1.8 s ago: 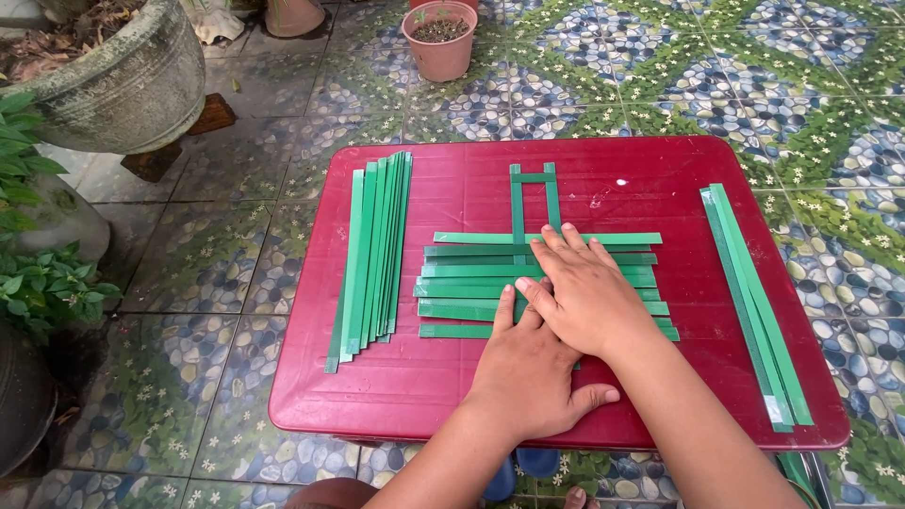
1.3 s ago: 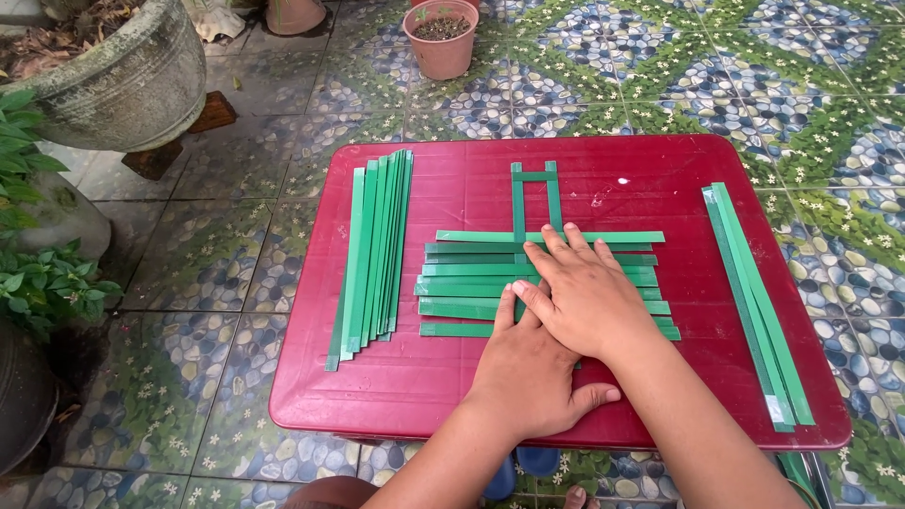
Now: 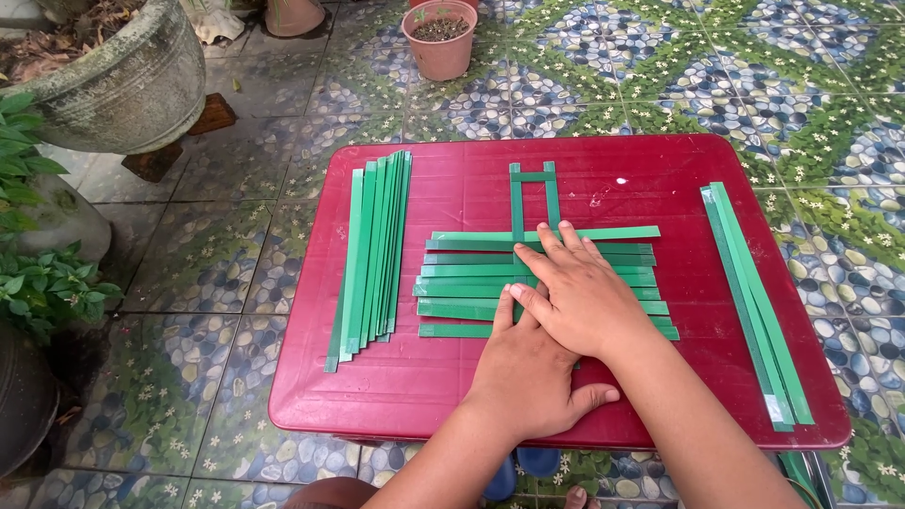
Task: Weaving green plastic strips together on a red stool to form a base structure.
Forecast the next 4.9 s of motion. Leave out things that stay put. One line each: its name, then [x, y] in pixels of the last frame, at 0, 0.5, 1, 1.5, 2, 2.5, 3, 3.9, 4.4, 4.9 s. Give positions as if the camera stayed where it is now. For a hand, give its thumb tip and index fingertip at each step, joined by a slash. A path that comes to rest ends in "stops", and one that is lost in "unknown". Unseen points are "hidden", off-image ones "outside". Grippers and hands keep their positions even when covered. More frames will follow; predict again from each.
green plastic strip: hidden hidden hidden [358, 248] [346, 246] [412, 253] [418, 199] [428, 199] [444, 188] [518, 220]
left hand: [622, 392]/[603, 304] [548, 315]/[537, 282] [370, 288]/[337, 278] [360, 287]/[350, 279] [338, 271]/[335, 265] [400, 274]/[405, 244] [370, 234]/[358, 219] [365, 173]/[351, 168] [384, 158]/[372, 154] [471, 210]/[433, 212]
right hand: [514, 286]/[516, 246] [573, 257]/[567, 223] [580, 260]/[573, 239] [580, 262]/[573, 240] [513, 298]/[522, 247] [482, 318]/[502, 262] unknown

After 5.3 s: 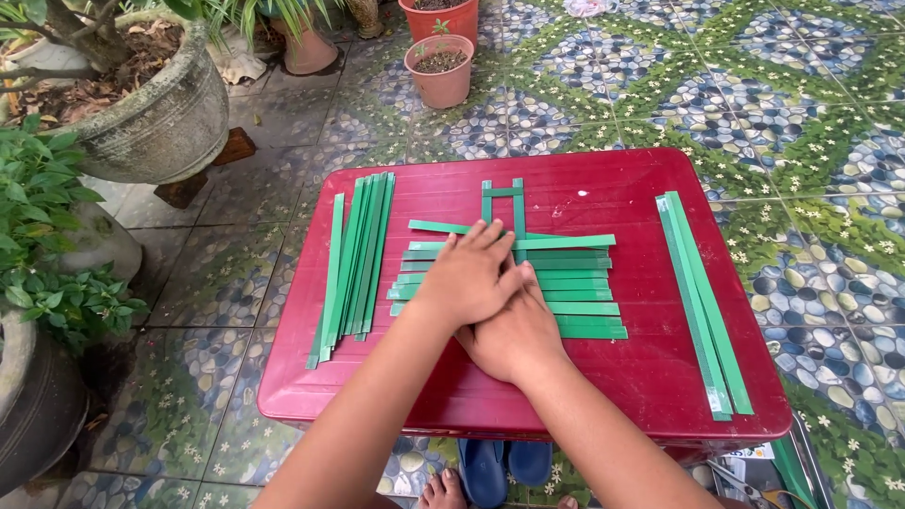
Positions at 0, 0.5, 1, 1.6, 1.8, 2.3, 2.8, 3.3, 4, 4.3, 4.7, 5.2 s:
green plastic strip: hidden hidden hidden [338, 276] [334, 272] [332, 283] [332, 264] [403, 236] [472, 214] [506, 198] stops
left hand: [521, 265]/[510, 235] [537, 269]/[509, 240] [360, 267]/[346, 262] [338, 301]/[331, 291] [329, 299]/[329, 291] [339, 304]/[321, 290] [317, 285]/[315, 284] [354, 243]/[358, 248] [426, 209]/[419, 205] [463, 198]/[449, 198] [456, 193]/[443, 195] [344, 285]/[324, 283]

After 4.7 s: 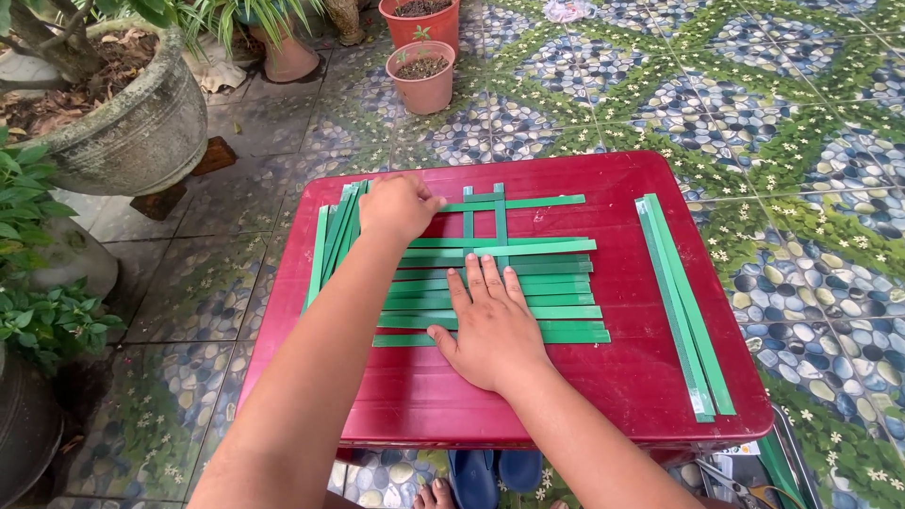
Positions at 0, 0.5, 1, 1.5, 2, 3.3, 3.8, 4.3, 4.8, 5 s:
green plastic strip: hidden [319, 279] [314, 278] [434, 204] [597, 196] [583, 193] [546, 216] [517, 224] [490, 234] [490, 233]
left hand: [439, 198]/[426, 201] [327, 294]/[307, 293] [307, 294]/[297, 293] [429, 221]/[424, 220] [562, 213]/[563, 212] [558, 210]/[556, 209] [530, 233]/[531, 217] [584, 254]/[561, 224] [564, 251]/[535, 232] [562, 254]/[533, 235]

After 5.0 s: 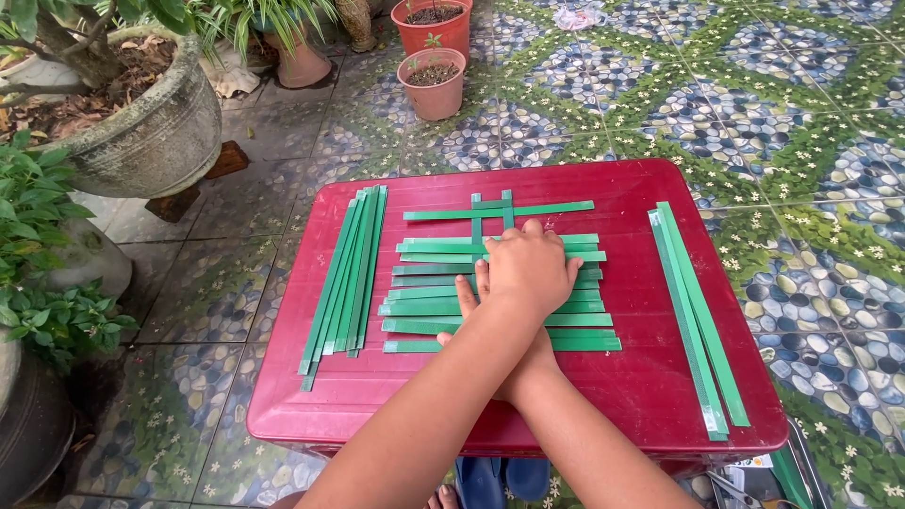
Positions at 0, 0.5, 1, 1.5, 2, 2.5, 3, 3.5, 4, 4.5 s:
green plastic strip: [499, 212] [499, 211] [501, 227] stops
dark green plastic strip: hidden hidden hidden hidden [332, 279] [326, 277] [320, 260] [417, 222] [498, 218] [463, 211]
left hand: [573, 262]/[544, 243] [545, 230]/[508, 209] [548, 248]/[512, 228] [546, 249]/[515, 224] [347, 317]/[329, 307] [349, 314]/[333, 294] [337, 279]/[337, 273] [388, 219]/[394, 216] [469, 219]/[467, 216] [438, 211]/[437, 211]

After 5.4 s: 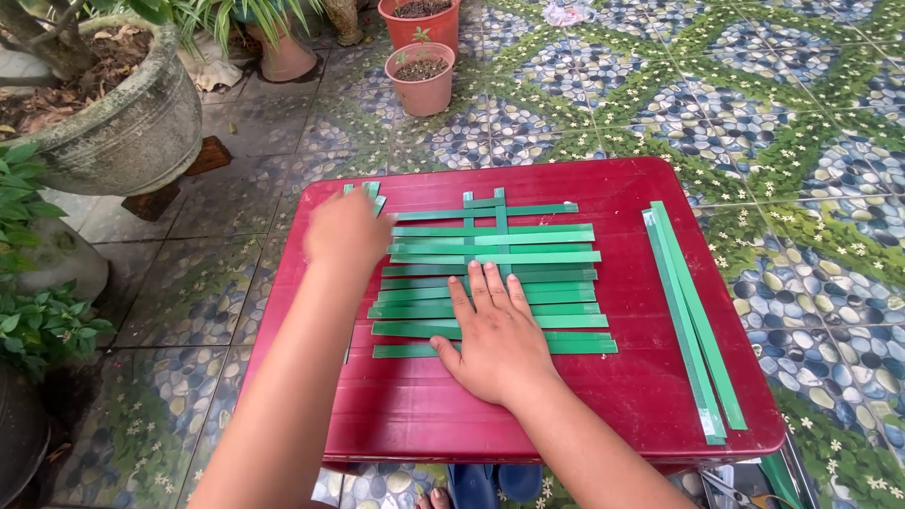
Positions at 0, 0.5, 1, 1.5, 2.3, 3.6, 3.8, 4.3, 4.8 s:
green plastic strip: hidden [326, 284] [487, 141] [579, 181] [548, 225] [488, 224] stops
left hand: [388, 227]/[369, 221] [321, 306]/[311, 301] [438, 178]/[448, 176] [529, 196]/[528, 201] [587, 261]/[586, 226] [512, 274]/[490, 238] [424, 282]/[417, 253] [425, 322]/[424, 289] [486, 380]/[485, 349]
right hand: [434, 342]/[454, 284] [435, 341]/[454, 283] [432, 342]/[453, 283] [435, 341]/[453, 284] [434, 344]/[462, 329] [442, 344]/[453, 298] [446, 337]/[455, 275] [576, 269]/[563, 252] [646, 245]/[642, 226]

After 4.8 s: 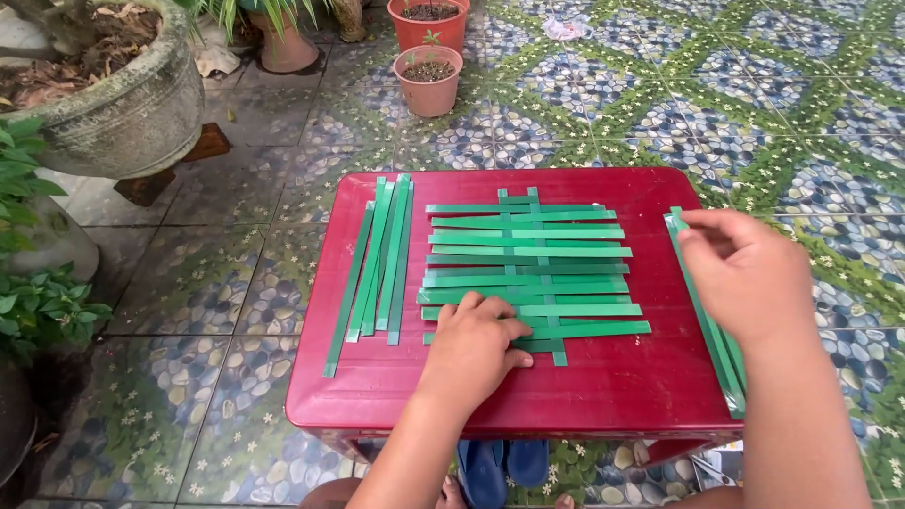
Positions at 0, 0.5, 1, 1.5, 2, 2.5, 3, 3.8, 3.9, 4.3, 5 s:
dark green plastic strip: [349, 288] [349, 288] [349, 288] [349, 288] [349, 288] [349, 288] [349, 288] [354, 289] [354, 291] [368, 266] [641, 283]
long green plastic strip: [715, 314] [715, 314] [715, 314] [715, 314] [717, 305] [713, 308] [717, 310] [712, 301] [710, 302] [704, 274] [704, 274]
left hand: [530, 361]/[527, 334] [534, 363]/[532, 341] [529, 357]/[527, 337] [537, 354]/[532, 332] [540, 354]/[532, 331] [539, 352]/[531, 330] [541, 352]/[533, 333] [347, 321]/[339, 303] [340, 327]/[334, 308] [361, 295]/[361, 269] [572, 346]/[576, 337]
right hand: [686, 242]/[680, 226] [708, 317]/[721, 316] [636, 328]/[636, 314] [645, 308]/[642, 298] [695, 313]/[710, 303] [698, 317]/[706, 306] [690, 313]/[699, 312] [689, 294]/[691, 301] [691, 295]/[690, 300] [675, 296]/[666, 292] [620, 308]/[610, 307]

